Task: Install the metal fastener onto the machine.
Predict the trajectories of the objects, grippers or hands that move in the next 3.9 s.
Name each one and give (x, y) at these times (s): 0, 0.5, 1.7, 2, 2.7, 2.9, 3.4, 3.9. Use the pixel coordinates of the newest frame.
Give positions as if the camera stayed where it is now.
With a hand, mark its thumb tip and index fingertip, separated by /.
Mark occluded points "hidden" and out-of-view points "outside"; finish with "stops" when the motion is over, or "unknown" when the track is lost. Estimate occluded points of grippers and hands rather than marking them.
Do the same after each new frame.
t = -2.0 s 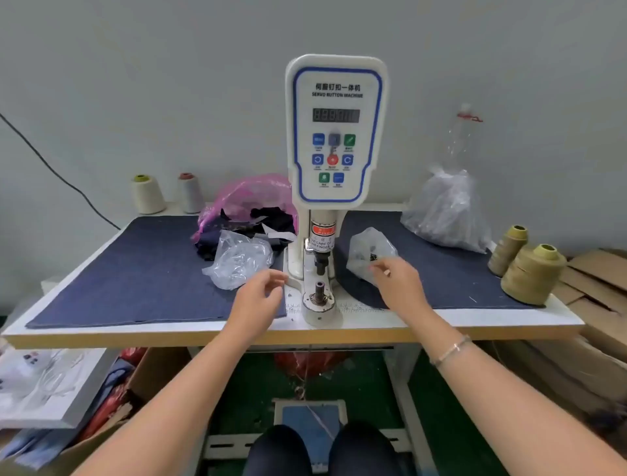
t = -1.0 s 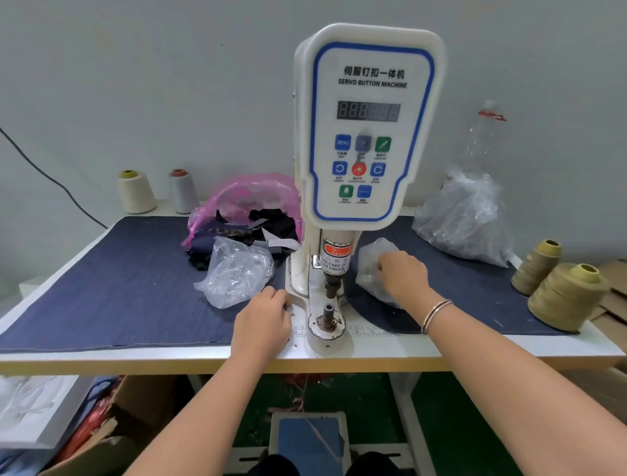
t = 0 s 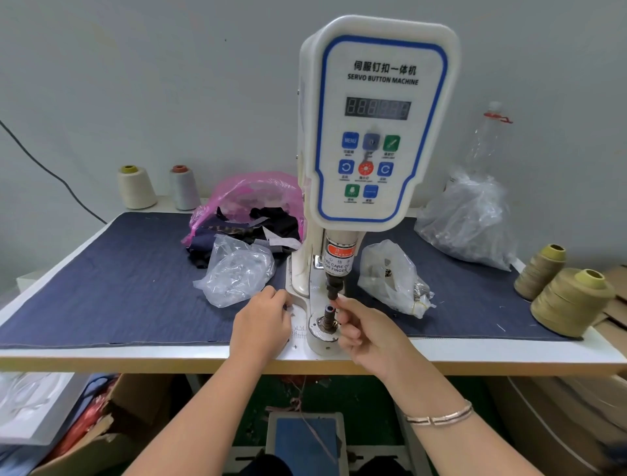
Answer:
small metal fastener backing: hidden hidden hidden hidden hidden hidden (247, 302) (339, 302)
left hand: (285, 303)/(286, 301) (285, 303)/(287, 301) (245, 303)/(259, 291) (243, 297)/(213, 272) (252, 301)/(228, 270) (253, 301)/(230, 270) (248, 305)/(219, 268) (248, 306)/(217, 268)
right hand: (332, 302)/(328, 308) (332, 298)/(325, 303) (287, 323)/(295, 340) (241, 273)/(238, 269) (236, 284)/(235, 274) (237, 283)/(237, 272) (240, 296)/(245, 299) (337, 302)/(332, 302)

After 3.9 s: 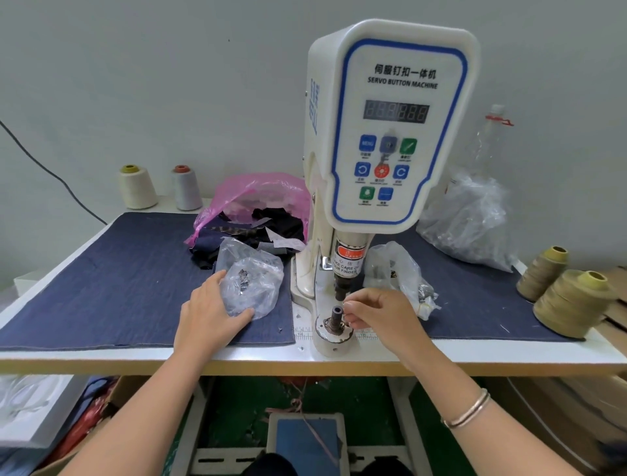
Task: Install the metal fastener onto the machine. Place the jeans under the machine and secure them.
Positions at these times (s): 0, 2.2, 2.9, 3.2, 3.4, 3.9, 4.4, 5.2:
light blue jeans: hidden hidden hidden hidden (241, 399) (315, 378) (326, 401) (341, 384)

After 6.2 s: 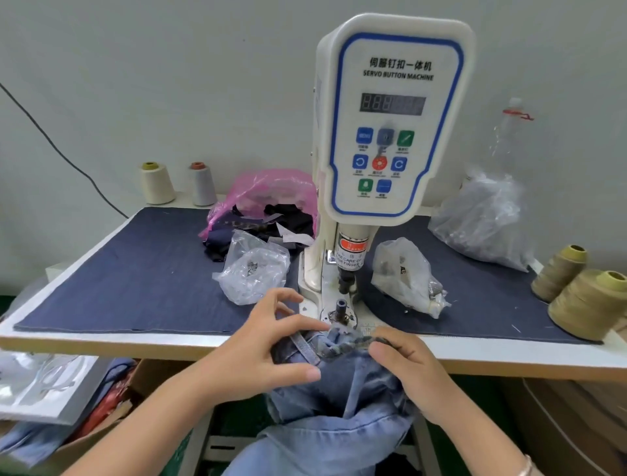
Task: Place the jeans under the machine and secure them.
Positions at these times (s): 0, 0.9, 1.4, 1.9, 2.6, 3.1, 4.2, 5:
light blue jeans: (333, 407) (336, 383) (334, 386) (334, 378) (332, 379) (334, 381) (310, 381) (314, 384)
left hand: (321, 372)/(331, 332) (332, 313)/(329, 315) (329, 313)/(320, 316) (328, 304)/(329, 303) (325, 308)/(318, 309) (323, 313)/(318, 315) (288, 299)/(296, 300) (285, 299)/(295, 301)
right hand: (366, 347)/(380, 369) (371, 299)/(375, 316) (376, 301)/(367, 308) (378, 299)/(370, 310) (378, 298)/(373, 311) (380, 308)/(379, 319) (399, 283)/(403, 277) (362, 297)/(369, 304)

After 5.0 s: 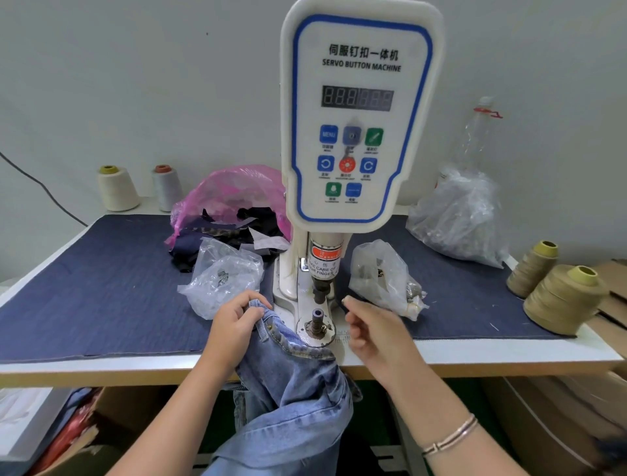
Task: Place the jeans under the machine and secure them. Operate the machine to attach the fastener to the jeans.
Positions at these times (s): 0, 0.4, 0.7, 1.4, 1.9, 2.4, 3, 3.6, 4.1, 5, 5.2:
light blue jeans: (292, 400) (290, 400) (289, 401) (276, 416) (268, 399) (269, 405) (275, 404) (272, 410) (291, 407) stops
small metal fastener cap: (345, 299) (324, 302) (323, 300) hidden hidden hidden hidden hidden hidden hidden hidden
small metal fastener backing: hidden hidden hidden hidden hidden hidden hidden (227, 269) (326, 301) (317, 309) (317, 314)
left hand: (258, 310)/(269, 312) (258, 313)/(270, 314) (258, 313)/(271, 314) (255, 315)/(265, 323) (256, 314)/(254, 325) (256, 320)/(258, 329) (256, 314)/(251, 328) (258, 314)/(256, 329) (257, 314)/(268, 324) stops
right hand: (339, 304)/(346, 312) (318, 307)/(321, 313) (319, 302)/(315, 309) (258, 291)/(237, 297) (233, 270)/(226, 269) (231, 268)/(224, 270) (222, 256)/(226, 265) (226, 267)/(226, 276) (327, 305)/(322, 307) (319, 312)/(313, 306) (334, 318)/(322, 314)

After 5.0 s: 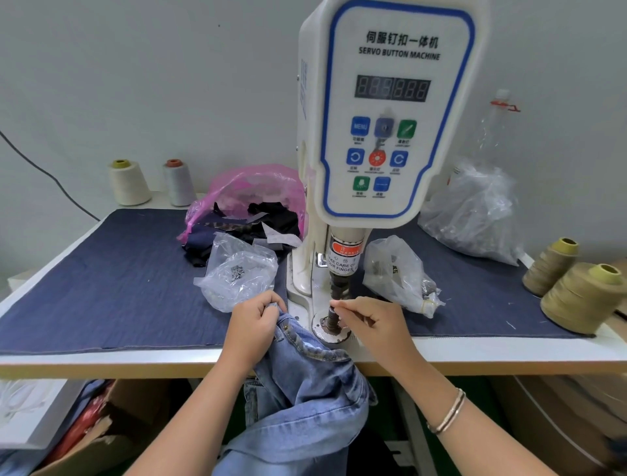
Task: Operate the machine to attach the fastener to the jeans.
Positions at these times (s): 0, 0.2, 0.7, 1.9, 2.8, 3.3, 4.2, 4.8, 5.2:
light blue jeans: (306, 404) (308, 404) (315, 408) (314, 387) (316, 390) (323, 392) (326, 386) (321, 388) (329, 404)
left hand: (270, 310)/(283, 320) (274, 308)/(285, 319) (288, 325)/(303, 320) (290, 299)/(291, 316) (302, 299)/(298, 315) (305, 322)/(308, 327) (313, 309)/(311, 318) (313, 308)/(311, 318) (286, 342)/(281, 336)
right hand: (335, 308)/(329, 302) (352, 314)/(339, 310) (341, 349)/(342, 353) (345, 318)/(355, 309) (347, 319)/(335, 313) (360, 309)/(364, 326) (362, 300)/(364, 315) (362, 300)/(364, 314) (377, 328)/(381, 349)

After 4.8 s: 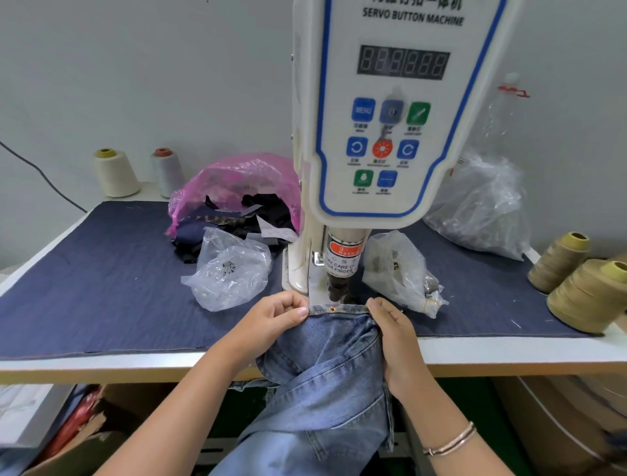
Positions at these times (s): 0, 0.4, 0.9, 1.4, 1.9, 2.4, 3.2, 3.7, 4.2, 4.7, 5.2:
light blue jeans: (318, 395) (326, 412) (324, 400) (320, 392) (320, 395) (320, 397) (317, 397) (315, 399) (306, 415) (281, 411) (284, 413)
small metal fastener cap: hidden hidden hidden hidden hidden (355, 292) (341, 298) (339, 300) hidden hidden hidden
left hand: (309, 309)/(307, 319) (281, 346)/(276, 338) (281, 308)/(278, 315) (280, 310)/(278, 315) (280, 309)/(278, 313) (280, 310)/(278, 315) (279, 310)/(277, 315) (280, 309)/(278, 314) (271, 315)/(275, 313) (269, 309)/(269, 317) (268, 320)/(266, 327)
right hand: (362, 300)/(364, 315) (379, 332)/(382, 353) (414, 259)/(400, 265) (391, 271)/(397, 270) (395, 261)/(397, 274) (350, 296)/(360, 305) (334, 302)/(333, 309) (341, 300)/(333, 305) (230, 269)/(216, 280) (237, 266)/(229, 262) (239, 262)/(234, 261)

